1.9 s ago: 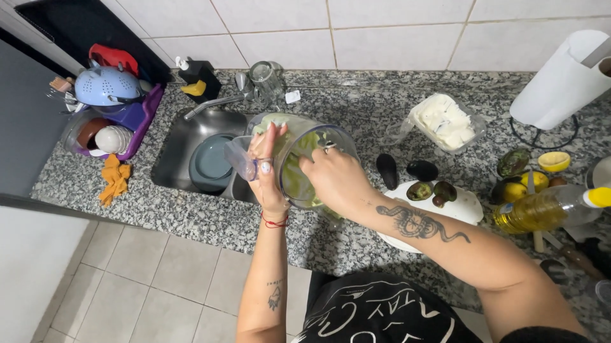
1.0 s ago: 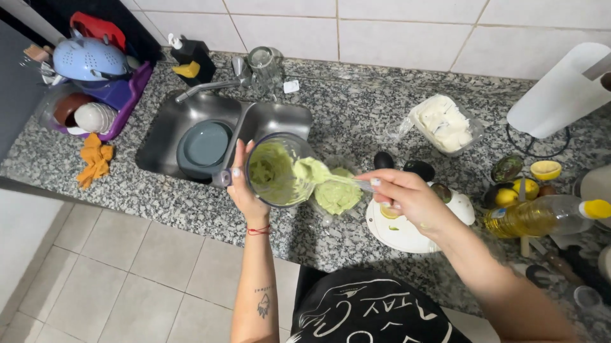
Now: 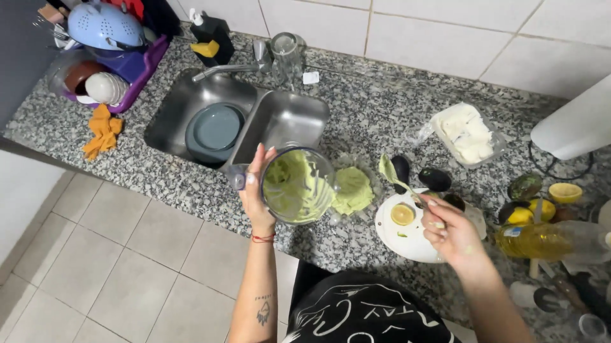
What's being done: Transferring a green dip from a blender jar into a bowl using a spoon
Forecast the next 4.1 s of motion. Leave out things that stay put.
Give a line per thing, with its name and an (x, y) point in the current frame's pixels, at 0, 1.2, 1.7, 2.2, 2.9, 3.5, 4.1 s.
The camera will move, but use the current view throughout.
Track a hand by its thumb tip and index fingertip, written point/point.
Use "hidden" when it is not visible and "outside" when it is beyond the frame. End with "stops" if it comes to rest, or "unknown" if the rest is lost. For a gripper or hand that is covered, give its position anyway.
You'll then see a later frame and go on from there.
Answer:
clear plastic blender jar: (294, 183) (331, 179) (337, 179) (336, 180) (337, 187) (280, 178) (242, 213)
metal spoon: (403, 185) hidden hidden (356, 191) (359, 183) (361, 176) (367, 191)
left hand: (251, 171)/(259, 143) (306, 160)/(323, 131) (314, 158)/(331, 130) (308, 151)/(325, 128) (326, 153)/(345, 135) (245, 160)/(257, 139) (193, 207)/(205, 182)
right hand: (431, 202)/(419, 191) (339, 177)/(336, 177) (342, 175)/(338, 175) (396, 196)/(374, 191) (358, 187)/(350, 185) (391, 186)/(381, 178) (394, 210)/(379, 203)

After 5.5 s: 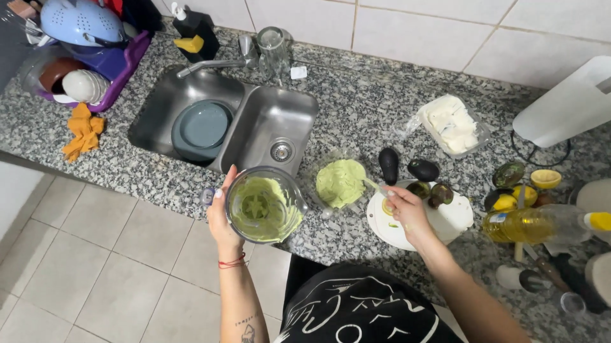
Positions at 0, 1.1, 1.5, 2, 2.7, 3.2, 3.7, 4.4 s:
clear plastic blender jar: (263, 204) (320, 182) (327, 186) (340, 186) (342, 178) (338, 168) (332, 165) (330, 167)
metal spoon: (374, 187) hidden hidden hidden (333, 163) (335, 155) (338, 152) hidden
left hand: (220, 194)/(233, 169) (285, 152)/(306, 128) (294, 154)/(316, 127) (310, 153)/(332, 124) (312, 152)/(331, 118) (305, 154)/(317, 114) (305, 158)/(315, 115) (297, 159)/(307, 117)
right hand: (389, 193)/(383, 188) (325, 184)/(317, 175) (335, 181)/(331, 175) (345, 180)/(343, 175) (362, 180)/(341, 162) (368, 177)/(345, 156) (375, 179)/(353, 157) (354, 174)/(334, 160)

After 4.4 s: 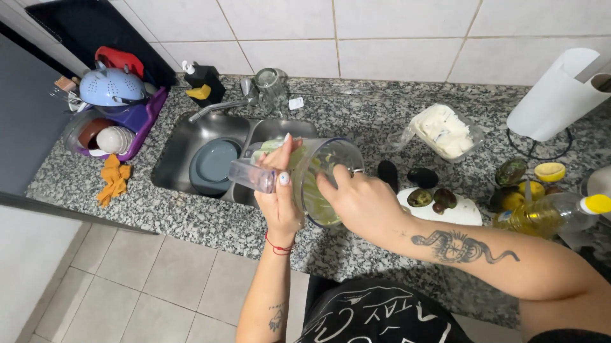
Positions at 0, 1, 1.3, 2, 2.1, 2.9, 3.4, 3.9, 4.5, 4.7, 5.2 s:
clear plastic blender jar: (311, 175) (311, 176) (310, 179) (304, 179) (301, 178) (304, 180) (302, 182) (308, 185) (313, 187) (312, 186) (258, 218)
metal spoon: hidden hidden (317, 177) (317, 177) (319, 180) hidden hidden hidden (321, 203) (336, 203) (364, 193)
left hand: (280, 171)/(287, 135) (279, 171)/(289, 136) (279, 171)/(289, 137) (287, 176)/(293, 141) (284, 176)/(290, 141) (276, 181)/(284, 143) (278, 185)/(288, 148) (285, 174)/(297, 142) (297, 144)/(317, 143) (295, 145)/(313, 144) (223, 203)/(237, 186)
right hand: (340, 182)/(322, 172) (331, 179)/(330, 181) (343, 185)/(337, 182) (348, 190)/(330, 180) (353, 196)/(333, 184) (328, 180)/(310, 169) (323, 186)/(315, 180) (343, 189)/(328, 185) (345, 205)/(331, 205) (357, 197)/(344, 198) (385, 208)/(372, 195)

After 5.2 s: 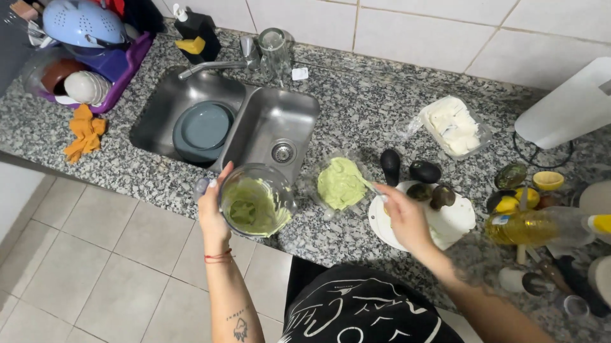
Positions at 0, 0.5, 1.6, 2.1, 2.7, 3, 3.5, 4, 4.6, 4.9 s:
clear plastic blender jar: (254, 200) (252, 209) (329, 181) (332, 174) (327, 167) (312, 160) (312, 164) (319, 164) (333, 180) (334, 175)
metal spoon: (367, 184) (363, 189) hidden hidden hidden hidden (307, 140) hidden hidden hidden
left hand: (218, 181)/(233, 163) (210, 191)/(228, 171) (283, 181)/(289, 136) (282, 184)/(284, 138) (293, 191)/(293, 144) (260, 183)/(253, 131) (255, 178)/(254, 121) (259, 173)/(262, 119) (281, 166)/(297, 116) (285, 160)/(302, 111)
right hand: (386, 202)/(374, 187) (390, 209)/(377, 196) (336, 170)/(337, 171) (317, 162)/(319, 168) (318, 168)/(318, 174) (336, 178)/(333, 173) (334, 161)/(319, 148) (323, 156)/(315, 147) (311, 159)/(309, 159) (326, 159)/(320, 154)

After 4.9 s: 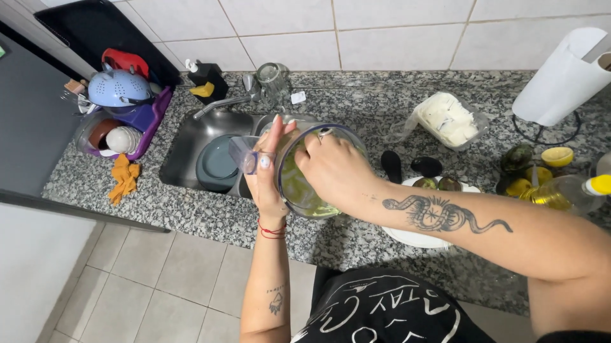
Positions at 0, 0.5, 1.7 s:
right hand: (314, 160)/(308, 157) (318, 156)/(314, 149) (328, 164)/(318, 156)

